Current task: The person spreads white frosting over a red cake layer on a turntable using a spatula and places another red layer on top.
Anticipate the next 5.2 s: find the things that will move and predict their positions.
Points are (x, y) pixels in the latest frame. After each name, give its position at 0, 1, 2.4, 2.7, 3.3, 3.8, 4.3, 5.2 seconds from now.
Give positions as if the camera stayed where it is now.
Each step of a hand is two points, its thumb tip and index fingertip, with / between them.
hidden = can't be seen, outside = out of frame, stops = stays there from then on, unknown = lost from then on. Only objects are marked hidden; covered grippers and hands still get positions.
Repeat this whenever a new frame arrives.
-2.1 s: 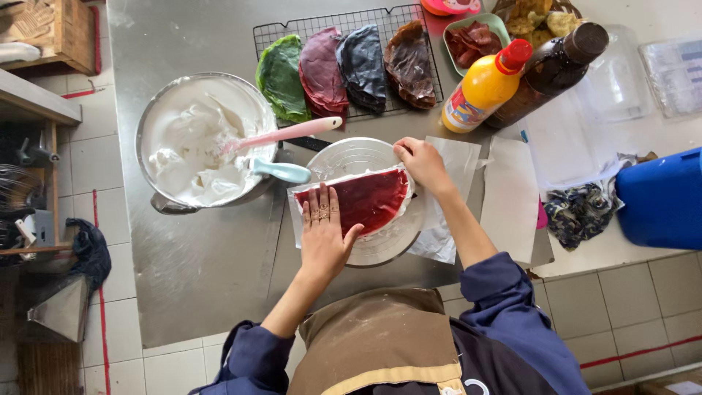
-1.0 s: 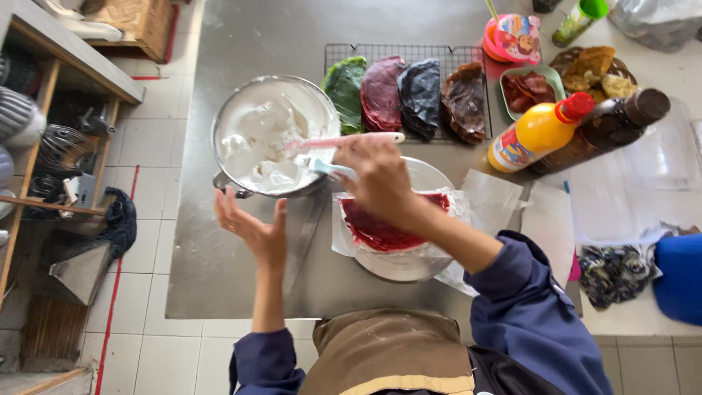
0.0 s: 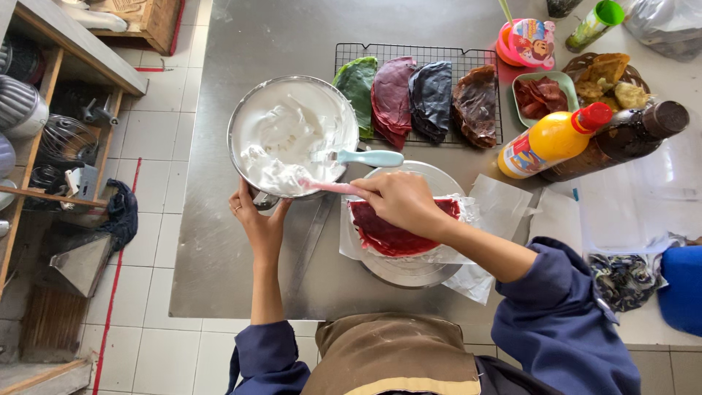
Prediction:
pink silicone spatula: (335, 188) (485, 233) (320, 176) stops
blue-handled offset spatula: (346, 157) (346, 157) (466, 186) (435, 243) (450, 227) (423, 265) (451, 229) (417, 266)
red half-round layer cake on plastic sheet: (401, 229) (407, 221) (408, 218) (407, 217) (413, 222) (412, 220) (414, 215) (414, 213)
round silver cake turntable: (411, 225) (409, 219) (411, 216) (410, 214) (413, 218) (414, 216) (414, 212) (414, 210)
left hand: (294, 199)/(243, 176) (346, 240)/(355, 235) (356, 253)/(365, 241) (363, 259)/(369, 247) (366, 262)/(358, 237) (369, 264)/(360, 239) (369, 262)/(362, 240) (380, 269)/(374, 255)
right hand: (360, 192)/(354, 184) (516, 253)/(523, 254) (470, 212)/(476, 193) (443, 259)/(445, 246) (464, 239)/(464, 233) (435, 284)/(435, 269) (465, 243)/(464, 235) (425, 282)/(425, 267)

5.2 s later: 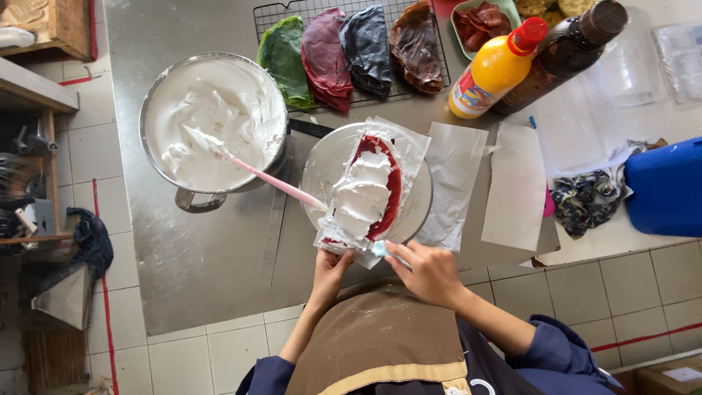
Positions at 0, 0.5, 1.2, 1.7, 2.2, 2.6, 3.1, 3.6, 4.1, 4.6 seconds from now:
blue-handled offset spatula: (375, 248) (392, 228) (394, 221) (401, 227) (398, 235) (391, 243) (413, 204) (398, 221) (402, 220) (407, 196)
left hand: (350, 252)/(343, 239) (350, 254)/(342, 237) (341, 249)/(331, 229) (340, 247)/(331, 227) (337, 246)/(327, 224) (339, 247)/(327, 226) (341, 250)/(329, 231) (329, 251)/(332, 230) (340, 255)/(349, 255) (335, 252)/(344, 243)
right hand: (390, 260)/(387, 245) (404, 241)/(403, 227) (409, 228)/(410, 223) (412, 239)/(413, 232) (412, 241)/(413, 231) (410, 255)/(406, 243) (427, 219)/(431, 211) (414, 228)/(417, 221) (418, 232)/(414, 219) (422, 210)/(421, 198)

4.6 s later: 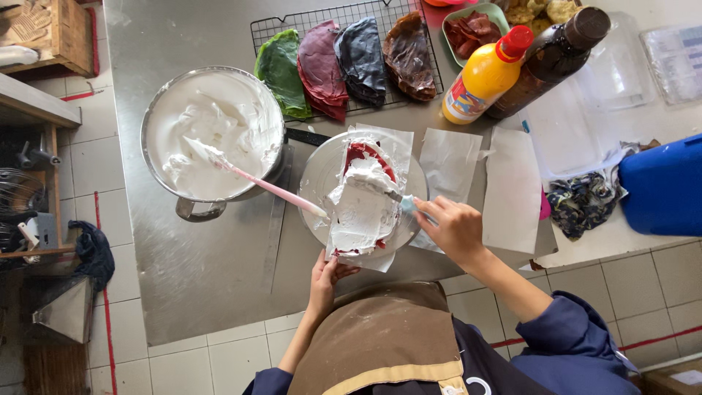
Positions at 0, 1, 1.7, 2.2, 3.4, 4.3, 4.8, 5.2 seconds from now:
blue-handled offset spatula: (403, 201) (405, 166) (401, 191) (400, 191) (376, 235) (402, 224) (385, 242) (398, 233)
left hand: (333, 258)/(342, 248) (324, 252)/(333, 239) (323, 249)/(331, 237) (319, 249)/(324, 232) (318, 252)/(329, 238) (311, 244)/(317, 226) (308, 245)/(308, 223) (312, 250)/(312, 228)
right hand: (418, 214)/(416, 202) (419, 174)/(423, 165) (417, 196)/(423, 191) (415, 199)/(417, 190) (391, 246)/(393, 237) (416, 228)/(419, 226) (401, 255)/(402, 243) (410, 243)/(416, 236)

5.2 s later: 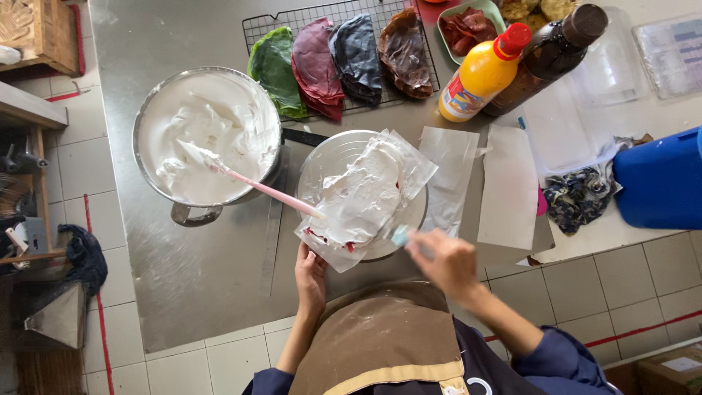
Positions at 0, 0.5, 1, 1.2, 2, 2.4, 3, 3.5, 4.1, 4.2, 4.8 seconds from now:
blue-handled offset spatula: (397, 235) (396, 163) (382, 219) (379, 235) (377, 115) (362, 126) (343, 170) (332, 191) (358, 144) (327, 123) (332, 123)
left hand: (310, 253)/(309, 230) (296, 252)/(309, 230) (296, 249)/(309, 227) (296, 248)/(309, 227) (312, 251)/(309, 227) (316, 255)/(310, 228) (310, 253)/(308, 229) (304, 260)/(310, 228) stops
right hand: (409, 244)/(415, 238) (413, 176)/(415, 162) (399, 236)/(394, 221) (401, 242)/(392, 228) (386, 113)/(399, 102) (371, 129)/(385, 104) (352, 175)/(365, 157) (339, 204)/(346, 188) (372, 163)/(355, 151) (349, 132)/(333, 117) (354, 120)/(345, 111)

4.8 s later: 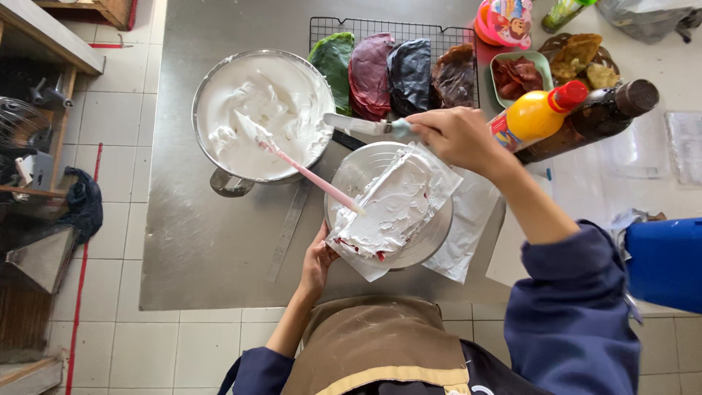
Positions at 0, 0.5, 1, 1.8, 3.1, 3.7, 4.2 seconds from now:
blue-handled offset spatula: (395, 128) (408, 169) (426, 144) (377, 177) (401, 162) (465, 160) (394, 181)
left hand: (323, 245)/(330, 217) (319, 232)/(327, 211) (320, 227)/(327, 210) (327, 224)/(328, 207) (322, 196)/(291, 191) (261, 192)/(234, 202) (305, 234)/(335, 224)
right hand: (418, 131)/(410, 121) (429, 170)/(412, 156) (453, 138)/(435, 132) (390, 179)/(377, 173) (419, 176)/(410, 158) (483, 169)/(474, 162) (401, 190)/(414, 175)

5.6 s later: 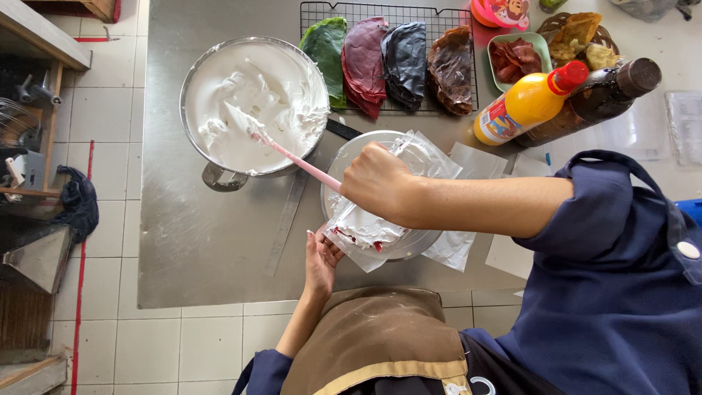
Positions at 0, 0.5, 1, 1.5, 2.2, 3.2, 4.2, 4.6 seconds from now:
pink silicone spatula: (288, 155) (288, 155) (288, 155) (288, 155) (288, 155) (288, 155) (252, 181) (276, 172)
blue-handled offset spatula: hidden hidden (398, 140) (395, 140) hidden (415, 159) (389, 96) (437, 126)
red half-round layer cake on plastic sheet: (378, 217) (387, 202) (387, 196) (388, 196) (386, 205) (389, 201) stops
left hand: (307, 232)/(333, 219) (308, 231)/(333, 219) (309, 231)/(334, 218) (312, 233)/(336, 220) (310, 234)/(336, 221) (300, 235)/(333, 218) (226, 214)/(270, 192) (303, 216)/(315, 208)
right hand: (379, 191)/(374, 187) (393, 158)/(398, 161) (415, 123)/(418, 126) (409, 119)/(413, 119) (378, 166)/(385, 165) (431, 170)/(432, 149) (406, 97)/(403, 101) (456, 137)/(448, 123)

